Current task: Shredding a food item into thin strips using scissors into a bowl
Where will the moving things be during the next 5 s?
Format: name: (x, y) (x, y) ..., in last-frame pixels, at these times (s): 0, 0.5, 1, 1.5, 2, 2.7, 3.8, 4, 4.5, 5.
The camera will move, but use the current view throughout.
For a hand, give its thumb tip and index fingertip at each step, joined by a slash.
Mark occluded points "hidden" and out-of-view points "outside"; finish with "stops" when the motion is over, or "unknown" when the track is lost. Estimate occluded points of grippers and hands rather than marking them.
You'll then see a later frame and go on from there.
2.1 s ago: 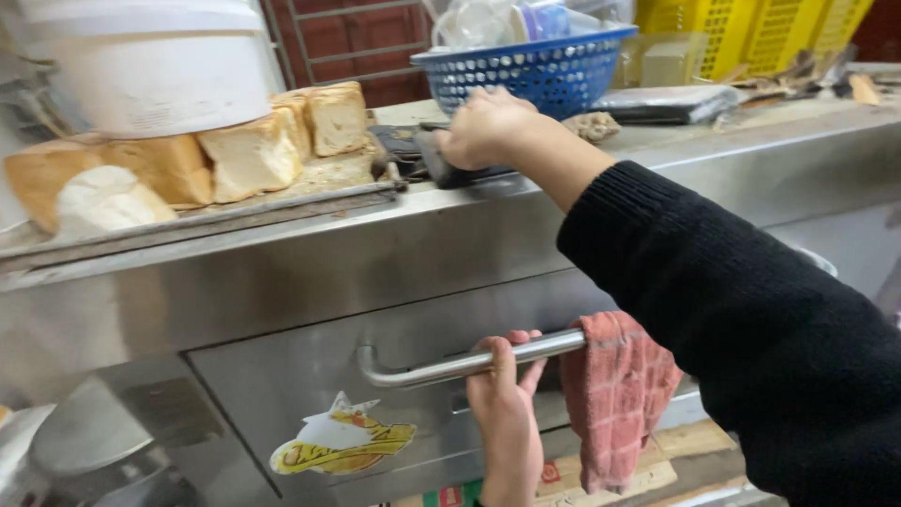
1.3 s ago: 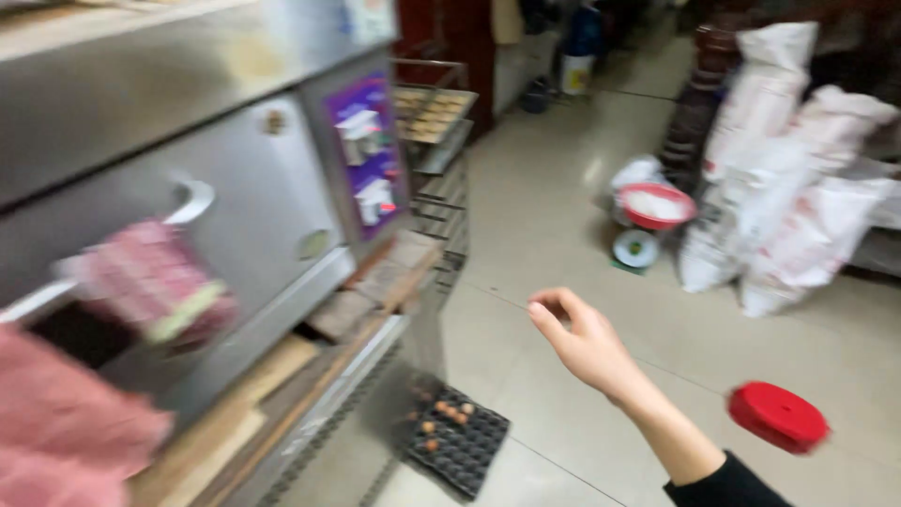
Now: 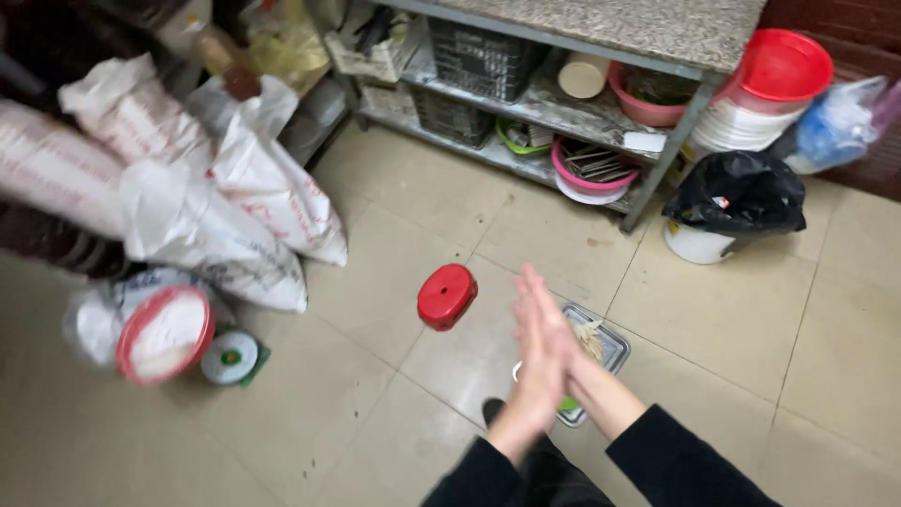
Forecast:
teal-handled scissors: (537, 358) (537, 358) (537, 358) (537, 358) (537, 358) (592, 282) (660, 245) (675, 247) (683, 253) (670, 261)
small white food slice with orange rind: hidden hidden hidden hidden hidden hidden (593, 288) (607, 293) (597, 324) (628, 331)
left hand: (575, 339)/(541, 295) (535, 249)/(539, 238) (596, 240)/(621, 231) (610, 223)/(636, 227) (602, 257)/(604, 263) (584, 263)/(597, 273) (652, 225)/(663, 231) (667, 225)/(676, 232) (674, 228)/(685, 238) (663, 236)/(675, 248)
right hand: (540, 277)/(524, 262) (546, 241)/(538, 242) (626, 223)/(623, 223) (641, 222)/(644, 228) (618, 314)/(618, 313) (623, 351)/(629, 347) (590, 289)/(591, 292) (593, 289)/(595, 289) (587, 312)/(588, 310) (623, 335)/(620, 328)

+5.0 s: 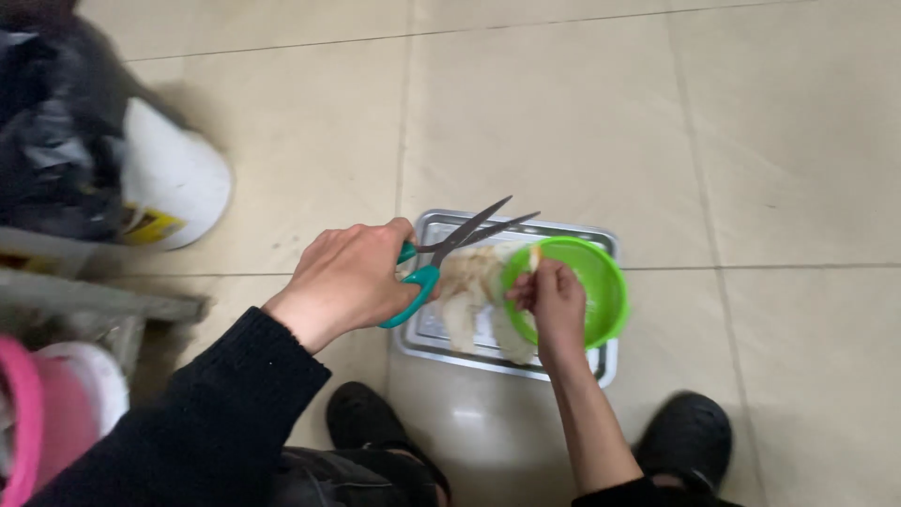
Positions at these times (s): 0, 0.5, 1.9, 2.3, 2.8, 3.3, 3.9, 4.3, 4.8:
teal-handled scissors: (439, 253) (455, 240) (458, 274) (457, 280) (457, 278) (465, 280) (466, 283) (454, 276) (461, 284)
small white food slice with orange rind: (534, 261) (550, 260) (546, 259) (547, 264) (552, 265) (557, 265) (556, 264) (558, 263) (551, 265)
left hand: (399, 288)/(402, 254) (438, 287)/(436, 255) (457, 322)/(438, 323) (456, 326)/(443, 333) (453, 327)/(451, 314) (461, 330)/(457, 316) (458, 329)/(467, 312) (447, 326)/(449, 310) (460, 333)/(456, 312)
right hand: (545, 265)/(533, 273) (546, 268)/(550, 261) (547, 263)/(540, 262) (545, 267)/(537, 267) (556, 267)/(547, 265) (560, 269)/(552, 266) (555, 269)/(549, 270) (567, 266)/(559, 265) (558, 268)/(550, 267)

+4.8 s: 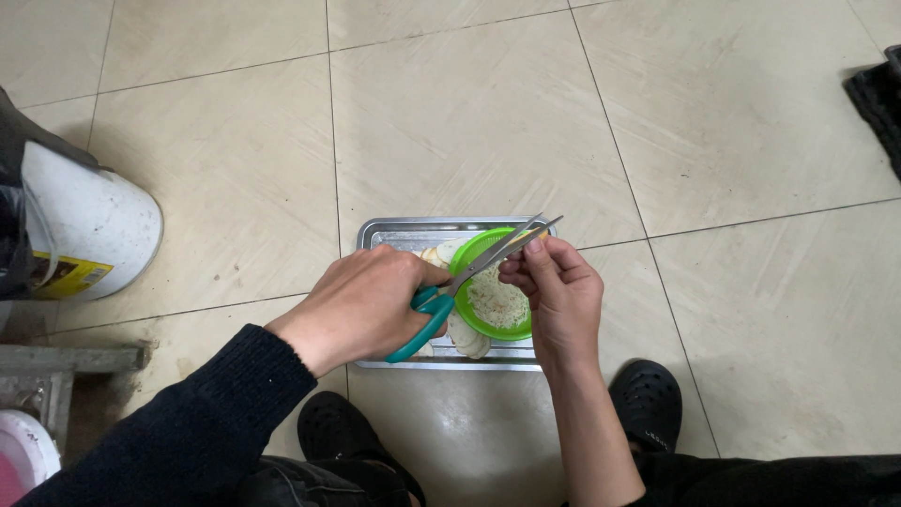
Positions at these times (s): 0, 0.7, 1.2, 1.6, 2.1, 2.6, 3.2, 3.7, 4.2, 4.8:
left hand: (444, 321)/(439, 302) (439, 321)/(444, 305) (430, 318)/(430, 304) (447, 321)/(435, 318) (444, 322)/(439, 317) (440, 318)/(445, 305) (444, 324)/(433, 321) (438, 320)/(444, 303) (438, 317)/(444, 297) (439, 321)/(428, 316)

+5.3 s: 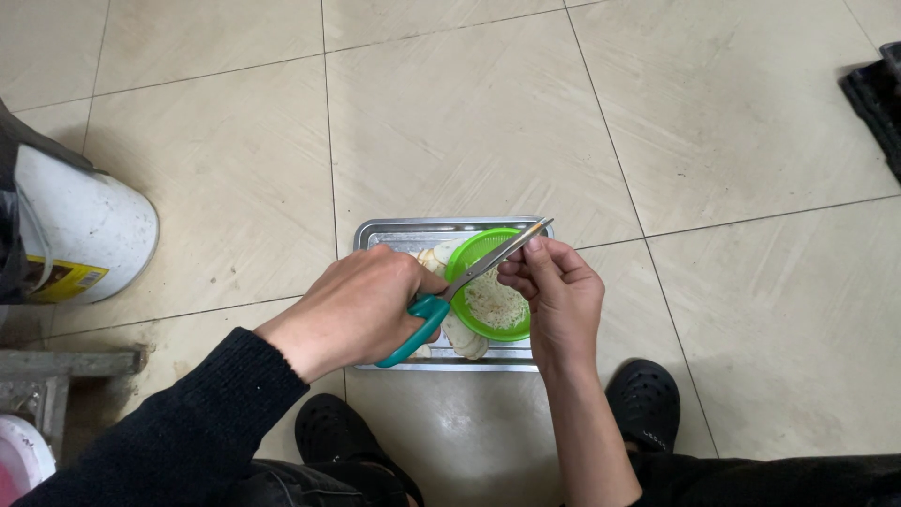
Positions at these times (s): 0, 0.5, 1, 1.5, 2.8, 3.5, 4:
left hand: (434, 325)/(431, 326) (429, 320)/(423, 318) (439, 327)/(431, 319) (435, 326)/(438, 308) (440, 325)/(425, 326) (435, 319)/(427, 323) (437, 323)/(429, 317)

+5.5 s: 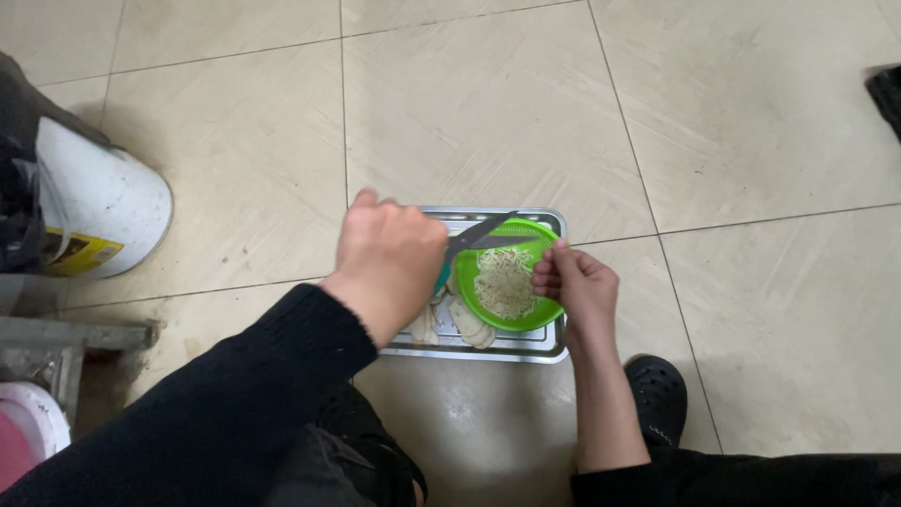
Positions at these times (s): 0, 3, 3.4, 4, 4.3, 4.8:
teal-handled scissors: (452, 249) (386, 251) (394, 264) (391, 245) (379, 243) (373, 245)
stacked white food slices with orange rind: hidden (340, 389) (340, 389) (340, 389) (340, 389) (389, 235)
left hand: (414, 248)/(419, 254) (358, 291)/(362, 287) (363, 306)/(375, 295) (371, 286)/(381, 288) (364, 281)/(377, 284) (368, 275)/(374, 273)

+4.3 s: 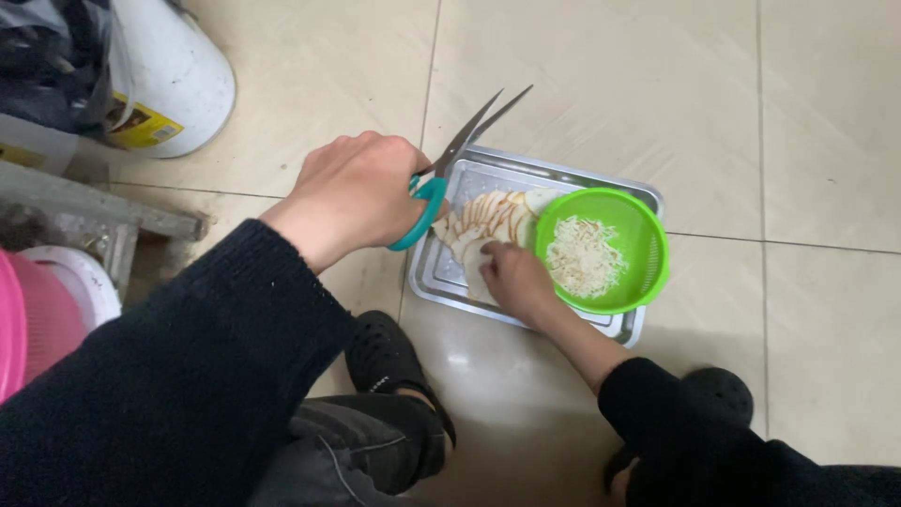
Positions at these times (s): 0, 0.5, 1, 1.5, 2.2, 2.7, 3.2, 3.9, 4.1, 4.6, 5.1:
teal-handled scissors: (441, 168) (431, 163) (433, 160) (365, 173) (401, 142) (477, 118) (568, 179) (589, 205) (590, 204) (577, 202) (582, 202)
stacked white food slices with orange rind: (446, 234) (459, 189) (457, 184) (419, 226) (449, 184) (630, 152) (777, 235) (829, 262) stops
left hand: (406, 203)/(415, 207) (413, 197)/(417, 191) (413, 192)/(417, 187) (370, 210)/(360, 220) (395, 178)/(390, 189) (460, 162)/(447, 166) (543, 214)/(547, 186) (563, 235)/(573, 196) (566, 234)/(577, 194) (547, 222)/(545, 209) (551, 226)/(556, 205)
right hand: (488, 269)/(485, 255) (469, 233)/(465, 219) (455, 227)/(454, 221) (463, 233)/(464, 225) (458, 221)/(448, 220) (578, 175)/(579, 173) (647, 213)/(642, 210) (668, 207)/(656, 205) (665, 205)/(655, 200) (653, 201)/(642, 202) (660, 208)/(644, 202)

